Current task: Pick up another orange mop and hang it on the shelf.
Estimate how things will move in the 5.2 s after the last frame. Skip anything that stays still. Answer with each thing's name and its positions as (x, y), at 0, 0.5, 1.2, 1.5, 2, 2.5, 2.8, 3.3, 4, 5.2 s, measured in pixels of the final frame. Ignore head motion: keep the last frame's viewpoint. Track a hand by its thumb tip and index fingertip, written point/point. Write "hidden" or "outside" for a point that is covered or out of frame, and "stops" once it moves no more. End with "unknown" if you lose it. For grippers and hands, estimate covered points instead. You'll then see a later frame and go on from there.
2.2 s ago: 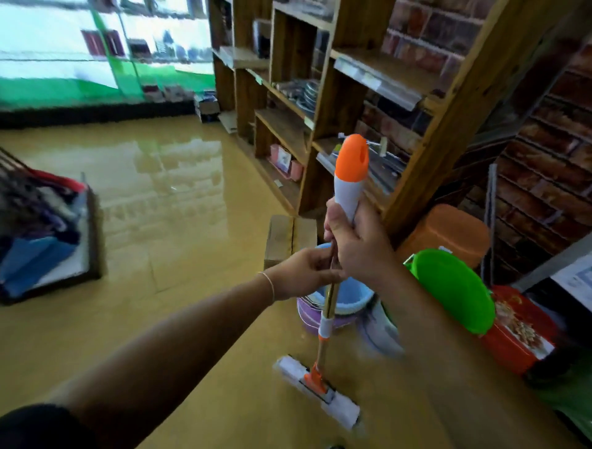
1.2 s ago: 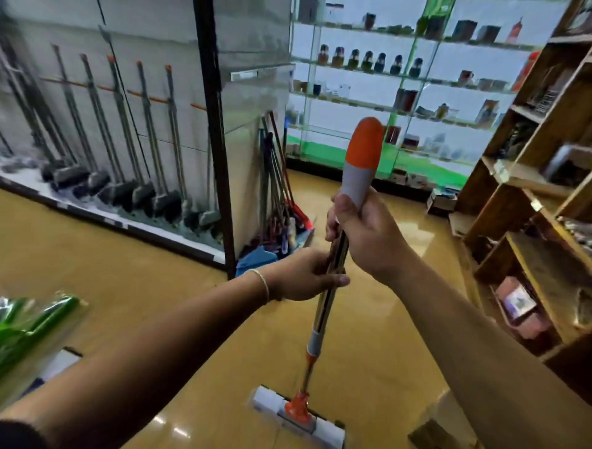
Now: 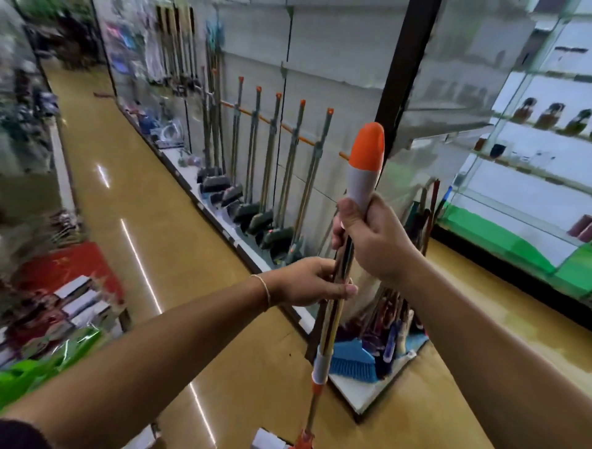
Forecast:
orange and grey sponge mop: (328, 333) (268, 214) (238, 140) (210, 131) (159, 110) (127, 95) (109, 86) (59, 86) outside outside
left hand: (353, 287)/(346, 289) (281, 182)/(275, 192) (240, 119)/(233, 126) (214, 112)/(208, 121) (162, 93)/(159, 98) (125, 81)/(119, 90) (99, 69)/(93, 75) (46, 64)/(34, 80) outside outside
right hand: (339, 198)/(338, 213) (261, 119)/(261, 130) (220, 70)/(220, 75) (193, 66)/(191, 71) (137, 49)/(137, 51) (98, 39)/(98, 44) (70, 24)/(70, 29) (2, 21)/outside outside outside

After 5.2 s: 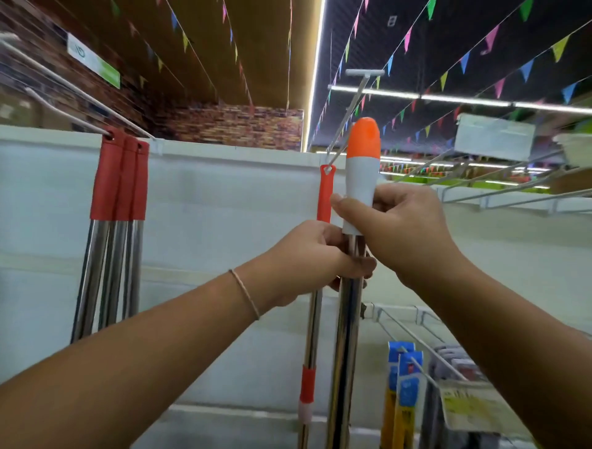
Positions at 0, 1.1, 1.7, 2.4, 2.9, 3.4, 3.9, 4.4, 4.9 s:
orange and grey sponge mop: (344, 361) (339, 353) (336, 367) (335, 366) (328, 362) (320, 379) (316, 374) (313, 386) (312, 421)
left hand: (365, 265)/(364, 262) (358, 241)/(366, 237) (355, 258)/(361, 258) (358, 253)/(359, 253) (346, 256)/(352, 254) (343, 249)/(339, 260) (339, 267)/(330, 282) (336, 294)/(330, 309) (337, 372)/(331, 379)
right hand: (334, 194)/(349, 214) (327, 165)/(342, 189) (324, 192)/(339, 209) (329, 187)/(340, 207) (320, 196)/(333, 214) (315, 203)/(328, 216) (314, 201)/(330, 207) (315, 202)/(330, 214) (313, 251)/(321, 269)

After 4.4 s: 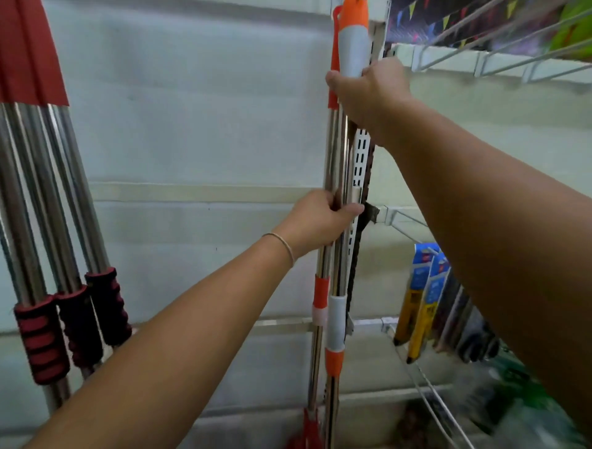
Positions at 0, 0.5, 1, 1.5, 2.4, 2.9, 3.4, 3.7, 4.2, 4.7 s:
orange and grey sponge mop: (338, 301) (336, 329) (335, 320) (334, 346) (340, 365) (337, 365) (336, 365) (334, 364) (327, 350) (323, 343)
mop with slim red-orange handle: (321, 294) (321, 294) (321, 294) (321, 294) (316, 336) (315, 343) (315, 354) stops
left hand: (361, 200)/(349, 219) (360, 284)/(352, 291) (347, 355)/(340, 344) outside/(324, 443) outside outside outside outside outside (333, 447)/(315, 430)
right hand: (331, 73)/(347, 95) (332, 147)/(338, 171) (329, 306)/(329, 311) (326, 376)/(323, 370) (304, 428)/(308, 424) (305, 421)/(308, 417) outside outside outside outside

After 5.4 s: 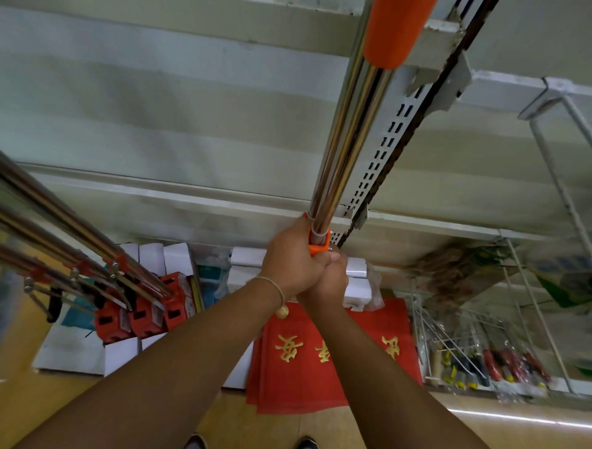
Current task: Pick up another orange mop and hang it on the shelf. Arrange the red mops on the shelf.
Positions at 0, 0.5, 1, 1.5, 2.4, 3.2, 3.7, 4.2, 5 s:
orange and grey sponge mop: (377, 79) (394, 79) (384, 76) (381, 86) (130, 218) stops
red mop with black foam grip: (46, 202) (46, 202) (46, 202) (46, 202) (46, 202) (46, 202) (46, 202) (46, 202) (56, 30)
red mop with black foam grip: (18, 263) (18, 263) (18, 263) (18, 263) (18, 263) (18, 263) (18, 263) (18, 263) outside
left hand: (336, 253)/(322, 232) (349, 253)/(340, 225) (333, 208)/(336, 209) (352, 208)/(337, 202) (269, 258)/(268, 240) (86, 228)/(122, 183) outside outside (30, 254)/(52, 237)
right hand: (298, 258)/(308, 256) (311, 261)/(314, 256) (312, 258)/(319, 258) (298, 261)/(319, 253) (330, 288)/(348, 259) (179, 239)/(237, 185) (60, 230)/(108, 182) (5, 234)/(62, 193) (90, 275)/(114, 265)

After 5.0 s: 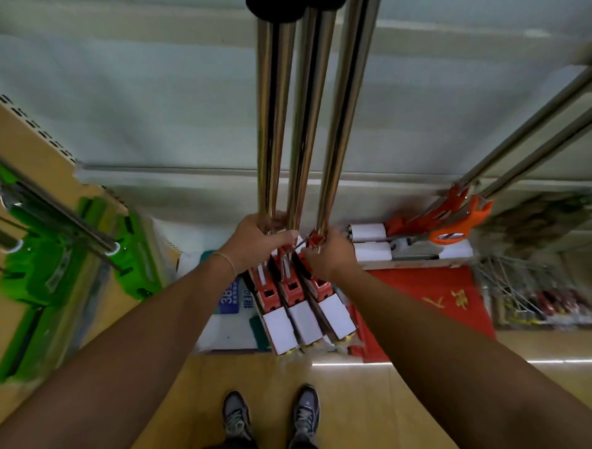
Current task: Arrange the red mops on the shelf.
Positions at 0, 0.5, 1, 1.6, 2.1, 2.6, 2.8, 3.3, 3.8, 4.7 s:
red mop with black foam grip: (353, 65) (347, 101) (327, 107) (307, 91) (292, 72) (307, 75) stops
red mop with black foam grip: (313, 74) (317, 101) (300, 106) (254, 100) (229, 89) (254, 99) (270, 105) (282, 87) (311, 73) (298, 77)
red mop with black foam grip: (275, 79) (281, 111) (252, 120) (187, 115) (154, 100) (185, 114) (208, 115) (232, 91) (233, 82) (218, 87)
left hand: (299, 233)/(297, 221) (303, 237)/(311, 222) (280, 239)/(287, 234) (237, 250)/(248, 237) (221, 258)/(233, 245) (239, 263)/(249, 252) (255, 257)/(264, 247) (265, 257)/(277, 240) (247, 265)/(247, 271) (239, 274)/(235, 279)
right hand: (304, 250)/(316, 242) (307, 248)/(313, 239) (286, 246)/(296, 239) (279, 228)/(285, 218) (274, 216)/(278, 208) (280, 206)/(304, 199) (281, 229)/(298, 211) (247, 279)/(251, 271) (271, 263)/(279, 243) (274, 233)/(276, 225)

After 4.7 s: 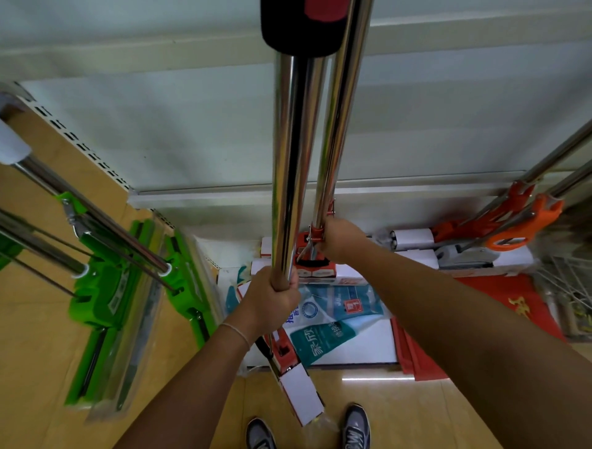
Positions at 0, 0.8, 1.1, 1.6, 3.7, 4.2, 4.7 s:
red mop with black foam grip: (342, 83) (346, 100) (346, 100) (346, 100) (346, 100) hidden hidden
red mop with black foam grip: (299, 97) (317, 103) (348, 101) (351, 103) (399, 43) (382, 37) (380, 37)
left hand: (293, 290)/(290, 296) (311, 277)/(312, 283) (332, 261)/(332, 264) (349, 276)/(337, 259) (377, 182)/(353, 175) (370, 181)/(356, 175) (405, 203)/(358, 189)
right hand: (319, 244)/(319, 237) (279, 325)/(293, 320) (315, 303)/(314, 304) (336, 285)/(335, 289) unknown

